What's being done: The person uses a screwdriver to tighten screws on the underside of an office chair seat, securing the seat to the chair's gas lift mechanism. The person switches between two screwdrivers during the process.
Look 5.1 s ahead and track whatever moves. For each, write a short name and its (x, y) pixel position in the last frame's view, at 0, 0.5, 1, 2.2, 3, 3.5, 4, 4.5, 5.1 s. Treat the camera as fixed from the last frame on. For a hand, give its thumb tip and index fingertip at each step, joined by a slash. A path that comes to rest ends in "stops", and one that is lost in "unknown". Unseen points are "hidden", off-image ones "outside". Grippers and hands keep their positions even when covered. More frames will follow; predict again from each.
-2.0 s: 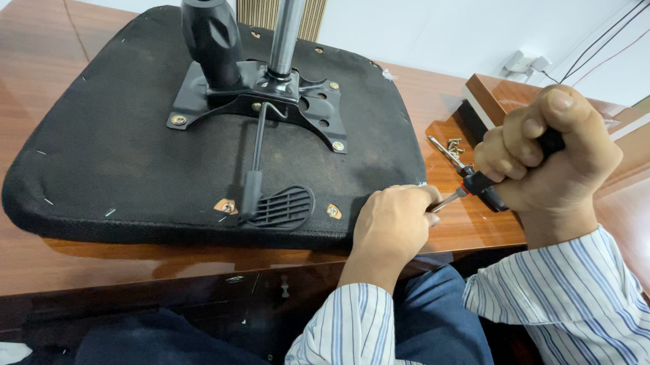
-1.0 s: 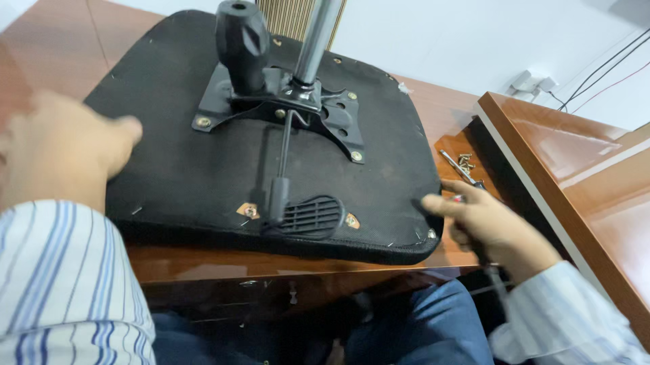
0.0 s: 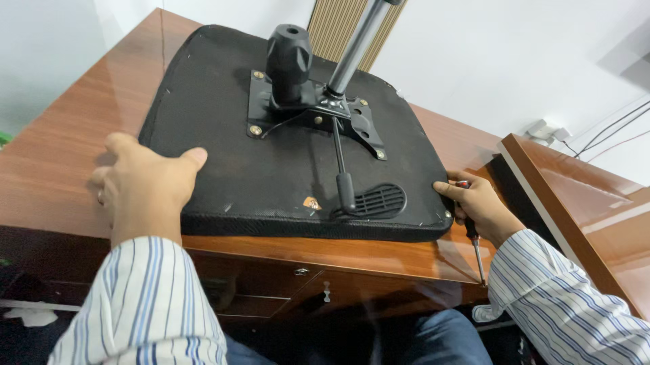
red and black screwdriver: (471, 227) (474, 224) (478, 223) (484, 190) (471, 145) (467, 152) (474, 151) (464, 147) (454, 152)
left hand: (201, 155)/(124, 144) (203, 171)/(126, 167) (199, 170)/(124, 161) (217, 179)/(156, 160) (375, 163)/(375, 160) (375, 161)/(373, 158) (419, 163)/(415, 160) (446, 180)/(430, 168) (388, 189)/(404, 170)
right hand: (438, 186)/(437, 179) (441, 179)/(440, 174) (444, 177)/(440, 173) (467, 136)/(468, 140) (493, 86)/(490, 96) (486, 129)/(479, 123) (507, 129)/(509, 104) (489, 132)/(486, 104) (482, 131)/(478, 100)

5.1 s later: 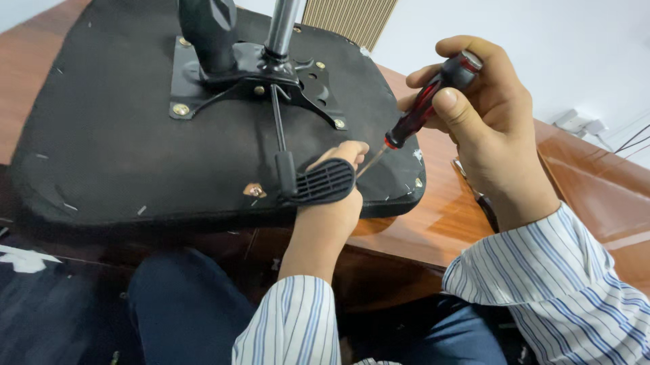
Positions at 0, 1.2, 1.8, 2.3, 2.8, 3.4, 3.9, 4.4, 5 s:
red and black screwdriver: (410, 122) (408, 112) (410, 131) (397, 124) (397, 111) (400, 123) (403, 128) (396, 119) (393, 115)
left hand: (345, 168)/(364, 146) (357, 171)/(368, 152) (365, 174)/(369, 162) (359, 175)/(370, 160) (361, 173)/(370, 157) (372, 168)/(368, 160) (375, 167)/(369, 162) (373, 163)/(367, 163) (375, 161)/(367, 161)
right hand: (442, 93)/(443, 52) (434, 85)/(438, 39) (500, 28)/(457, 105) (438, 43)/(422, 48) (456, 27)/(424, 49) (457, 22)/(421, 84) (462, 36)/(436, 97) (424, 42)/(415, 69) (427, 52)/(430, 62)

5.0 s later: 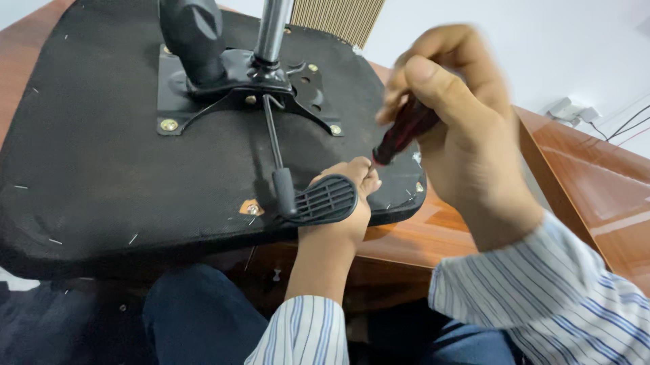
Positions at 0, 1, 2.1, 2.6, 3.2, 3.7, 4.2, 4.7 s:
red and black screwdriver: (397, 137) (408, 131) (389, 129) (403, 120) (410, 127) (409, 130) (406, 130) (399, 126)
left hand: (375, 175)/(367, 174) (368, 187)/(368, 180) (365, 186)/(368, 180) (365, 186)/(368, 174) (361, 183)/(370, 177) (362, 186)/(370, 178) (362, 186)/(371, 179) (351, 191)/(367, 170)
right hand: (433, 71)/(435, 80) (455, 39)/(441, 77) (425, 92)/(402, 68) (443, 79)/(429, 53) (466, 83)/(458, 67) (468, 87)/(460, 61) (470, 94)/(446, 70) (466, 85)/(440, 53)

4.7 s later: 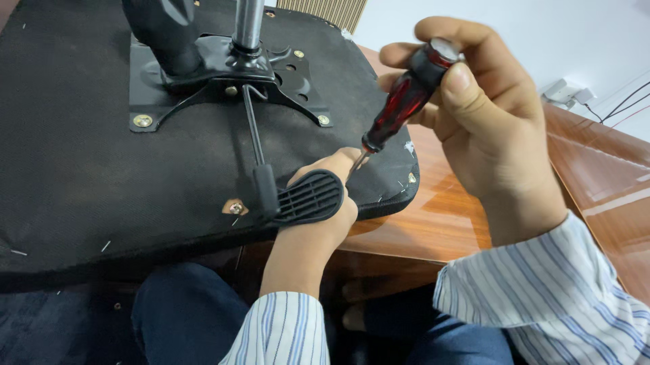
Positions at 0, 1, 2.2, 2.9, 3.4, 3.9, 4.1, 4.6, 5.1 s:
red and black screwdriver: (391, 118) (406, 117) (408, 122) (392, 119) (400, 123) (404, 132) (401, 126) (396, 119) (403, 132)
left hand: (345, 185)/(361, 163) (336, 171)/(355, 143) (358, 175)/(360, 166) (357, 176)/(359, 170) (361, 176)/(362, 172) (362, 180)/(360, 173) (360, 181)/(361, 175) (356, 179)/(359, 172) (365, 178)/(361, 169)
right hand: (461, 72)/(433, 38) (481, 70)/(459, 51) (445, 56)/(421, 65) (398, 80)/(406, 59) (421, 122)/(410, 96) (430, 120)/(434, 117) (411, 111)/(400, 79) (425, 121)/(409, 117) (457, 99)/(454, 73)

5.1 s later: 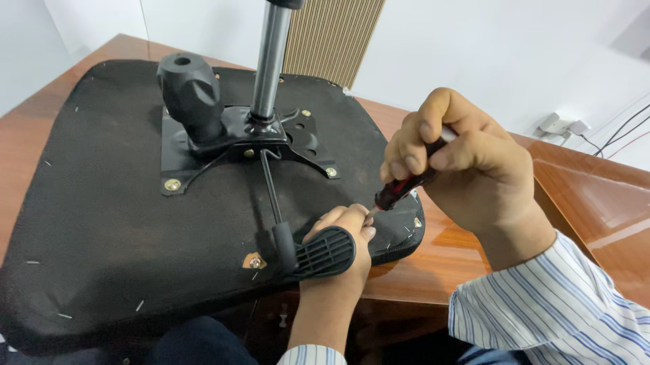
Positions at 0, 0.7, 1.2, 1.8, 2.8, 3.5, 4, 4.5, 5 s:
left hand: (370, 224)/(366, 215) (372, 220)/(370, 219) (371, 222)/(365, 218) (372, 221)/(367, 217) (356, 233)/(366, 205) (372, 217)/(368, 215) stops
right hand: (444, 158)/(439, 138) (439, 156)/(422, 149) (412, 152)/(400, 103) (427, 147)/(410, 122) (437, 146)/(420, 119) (443, 148)/(435, 123) (455, 145)/(438, 128) (437, 155)/(417, 123) (446, 156)/(436, 124)

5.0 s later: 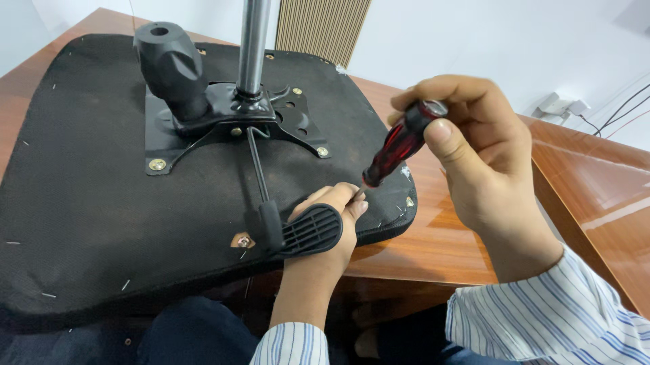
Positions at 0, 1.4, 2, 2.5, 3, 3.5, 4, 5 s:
red and black screwdriver: (390, 156) (382, 164) (389, 161) (387, 162) (385, 161) (390, 170) (392, 158) (387, 157)
left hand: (363, 197)/(359, 193) (361, 201)/(357, 195) (357, 201)/(357, 192) (358, 201)/(359, 196) (356, 200)/(357, 197) stops
right hand: (434, 128)/(425, 94) (417, 147)/(423, 129) (427, 135)/(421, 104) (426, 141)/(419, 118) (421, 144)/(413, 103) (436, 145)/(420, 133) (414, 108)/(420, 105) (395, 130)/(409, 122)

